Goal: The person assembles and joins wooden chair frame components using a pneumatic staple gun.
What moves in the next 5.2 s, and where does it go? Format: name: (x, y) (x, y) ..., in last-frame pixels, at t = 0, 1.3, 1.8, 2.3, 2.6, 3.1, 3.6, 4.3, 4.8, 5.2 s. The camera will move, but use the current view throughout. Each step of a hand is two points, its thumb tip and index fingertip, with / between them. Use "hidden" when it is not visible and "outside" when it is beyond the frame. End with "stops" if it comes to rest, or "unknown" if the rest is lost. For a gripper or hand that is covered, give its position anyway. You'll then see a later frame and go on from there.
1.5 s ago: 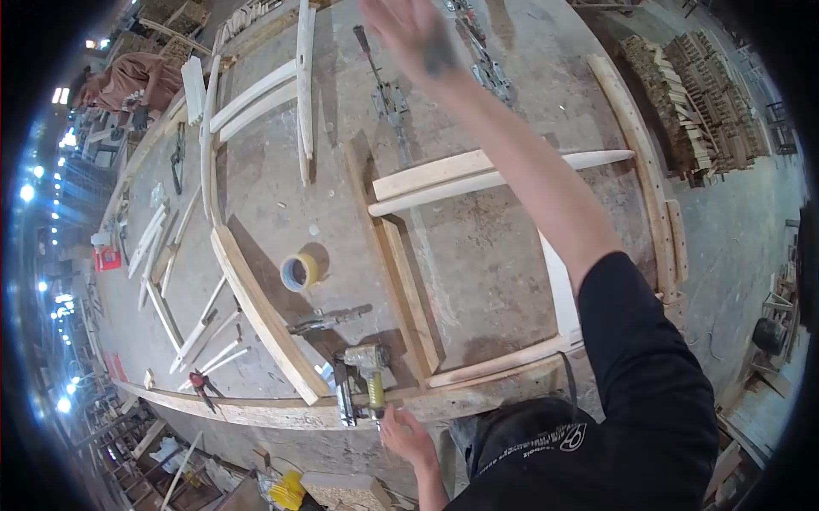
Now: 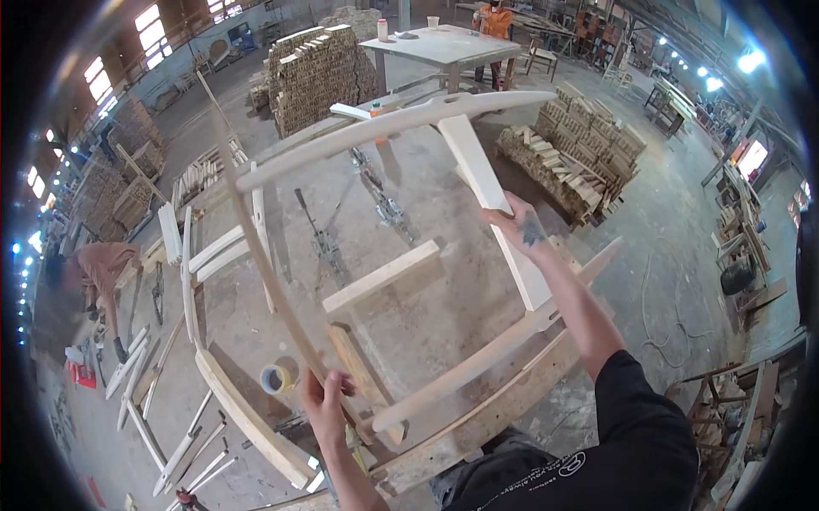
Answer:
wooden chair frame with two crossbars: (493, 204) (420, 136) (418, 136) (411, 128) stops
H-shaped wooden chair frame: (218, 247) (218, 247) (218, 247) (218, 247) (218, 247) (218, 247) (218, 247) (222, 243) (212, 241) (185, 256)
left hand: (334, 369)/(326, 356) (351, 165)/(349, 174) (342, 153)/(336, 161) (384, 189)/(379, 196) (361, 234)/(360, 236) (277, 399)/(277, 402) (200, 375)/(200, 378) (193, 322)/(185, 315) (185, 332)/(176, 324) (135, 355)/(132, 343)
right hand: (482, 226)/(490, 206) (424, 152)/(428, 140) (429, 161)/(423, 154) (436, 195)/(430, 185) (492, 253)/(484, 249) (461, 282)/(455, 279) (372, 295)/(368, 290) (257, 261)/(273, 254) (259, 259)/(271, 258) (258, 211)/(262, 223)

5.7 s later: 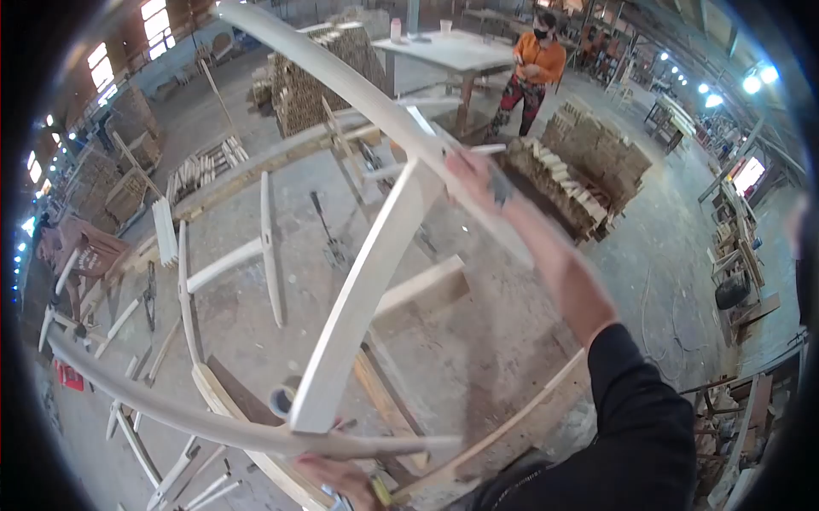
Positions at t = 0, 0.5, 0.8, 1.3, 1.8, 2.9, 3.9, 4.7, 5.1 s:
H-shaped wooden chair frame: (362, 291) (504, 327) (508, 330) (505, 316) (513, 315) (507, 329) (490, 337) (481, 335) (482, 336)
thick pale wooden beam: (243, 428) (243, 428) (243, 428) (243, 428) (243, 428) (243, 428) (243, 428) (253, 447) (274, 459)
left hand: (295, 454)/(293, 425) (534, 410)/(547, 408) (543, 402)/(561, 402) (535, 391)/(551, 392) (500, 325)/(479, 329) (449, 368)/(436, 376) (404, 408)/(378, 410) (275, 437)/(251, 450) (281, 445)/(280, 447)
right hand: (441, 157)/(435, 167) (462, 250)/(462, 255) (458, 271)/(457, 276) (479, 272)/(473, 270) (550, 362)/(548, 361) (553, 360)/(551, 360) (485, 426)/(488, 423) stops

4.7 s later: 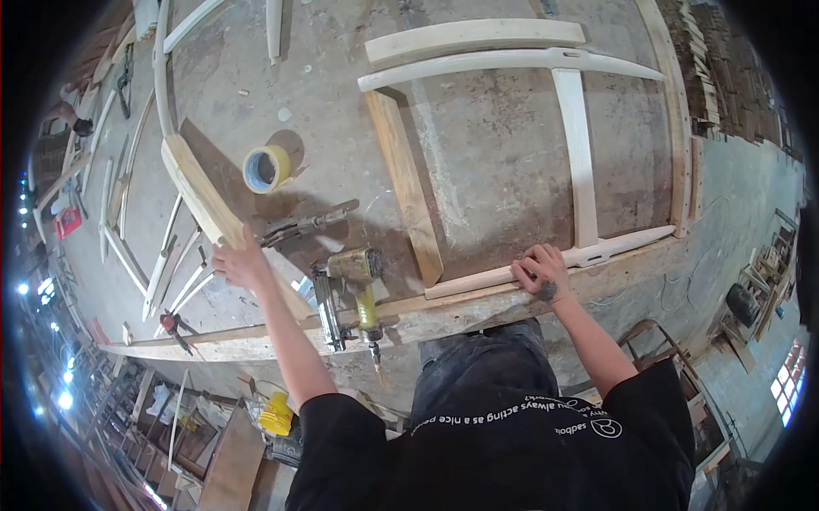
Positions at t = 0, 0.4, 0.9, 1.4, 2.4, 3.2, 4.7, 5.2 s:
thick pale wooden beam: (228, 230) (250, 249) (364, 179) (370, 180) (366, 168) (366, 168) hidden (341, 165)
metal toggle clamp: (301, 226) (301, 226) (301, 226) (301, 226) (286, 234) (308, 218) (297, 226) (297, 226)
left hand: (246, 225)/(217, 248) (247, 246)/(249, 243) (389, 202)/(340, 199) (402, 199)/(355, 198) (195, 269)/(217, 259) (346, 191)/(337, 208) unknown
right hand: (517, 267)/(522, 266) (517, 268)/(523, 267) (518, 270)/(524, 269) (521, 270)/(524, 269) (545, 117)/(566, 83) (553, 119)/(571, 87) unknown

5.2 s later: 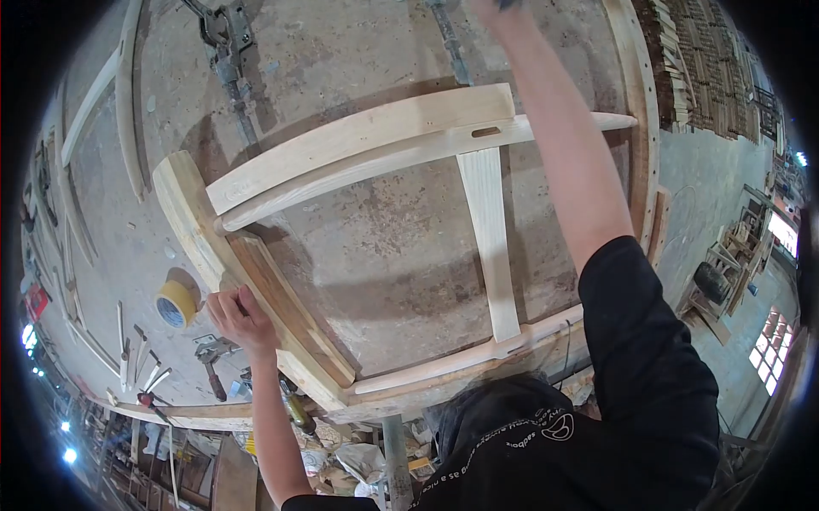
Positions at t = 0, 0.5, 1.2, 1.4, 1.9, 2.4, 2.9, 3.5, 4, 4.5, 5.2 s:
H-shaped wooden chair frame: (493, 243) (493, 243) (477, 258) (477, 254) (488, 254) (486, 264) (483, 271) (486, 262) stops
thick pale wooden beam: (237, 291) (245, 298) (249, 311) stops
yellow pneumatic staple gun: (294, 406) (294, 406) (294, 406) (294, 406) (294, 406) (294, 406) (294, 406) (293, 408) (272, 395) (282, 447) (469, 361)
right hand: outside (466, 121)/(468, 83) (464, 253)/(459, 230) (467, 250)/(460, 230) (466, 246)/(458, 226) (471, 250)/(455, 230) (461, 247)/(458, 229) (443, 365)/(441, 357) (491, 417)/(487, 411) (488, 405)/(485, 397) (601, 318)/(605, 313)

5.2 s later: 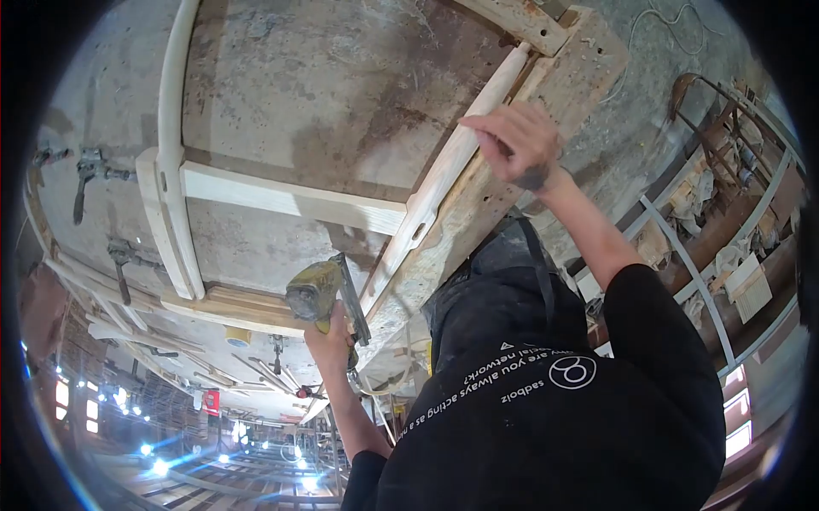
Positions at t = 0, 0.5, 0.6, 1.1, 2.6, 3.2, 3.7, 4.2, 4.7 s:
yellow pneumatic staple gun: (322, 294) (321, 291) (313, 281) (299, 256) (299, 256) (305, 253) (357, 280) (352, 259) (348, 266)
left hand: (338, 305)/(339, 311) (340, 308)/(329, 307) (335, 307)/(306, 300) (204, 260)/(212, 261) (68, 187)/(68, 200) (337, 260)/(297, 261) (375, 295)/(352, 274) (369, 277)/(352, 258) unknown
right hand: (490, 126)/(473, 119) (482, 121)/(462, 113) (461, 110)/(440, 102) (123, 168)/(124, 161) (123, 115)/(125, 97) (415, 293)/(406, 286) (396, 265)/(401, 285) (391, 242)/(395, 262) (385, 250)/(389, 269)

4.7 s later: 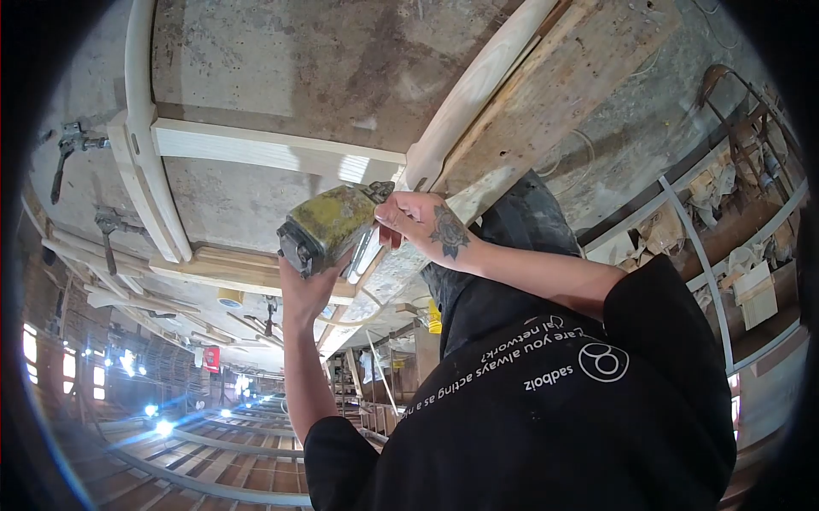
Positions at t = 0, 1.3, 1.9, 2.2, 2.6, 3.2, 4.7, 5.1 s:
thick pale wooden beam: (243, 281) (243, 281) (243, 281) (243, 281) (243, 281) (243, 281) (249, 341) (256, 358)
yellow pneumatic staple gun: (330, 227) (162, 197) (159, 199) (159, 204) (174, 219) (310, 357) (310, 334) (310, 334)
thin wooden slat: hidden hidden hidden hidden hidden (263, 374) (289, 354) (290, 361)
right hand: (376, 208)/(382, 230) (173, 231)/(180, 156) (163, 240)/(170, 156) (171, 240)/(169, 161) (210, 238)/(192, 184) (267, 240)/(259, 222) (284, 343)/(272, 327) (282, 355)/(268, 345)

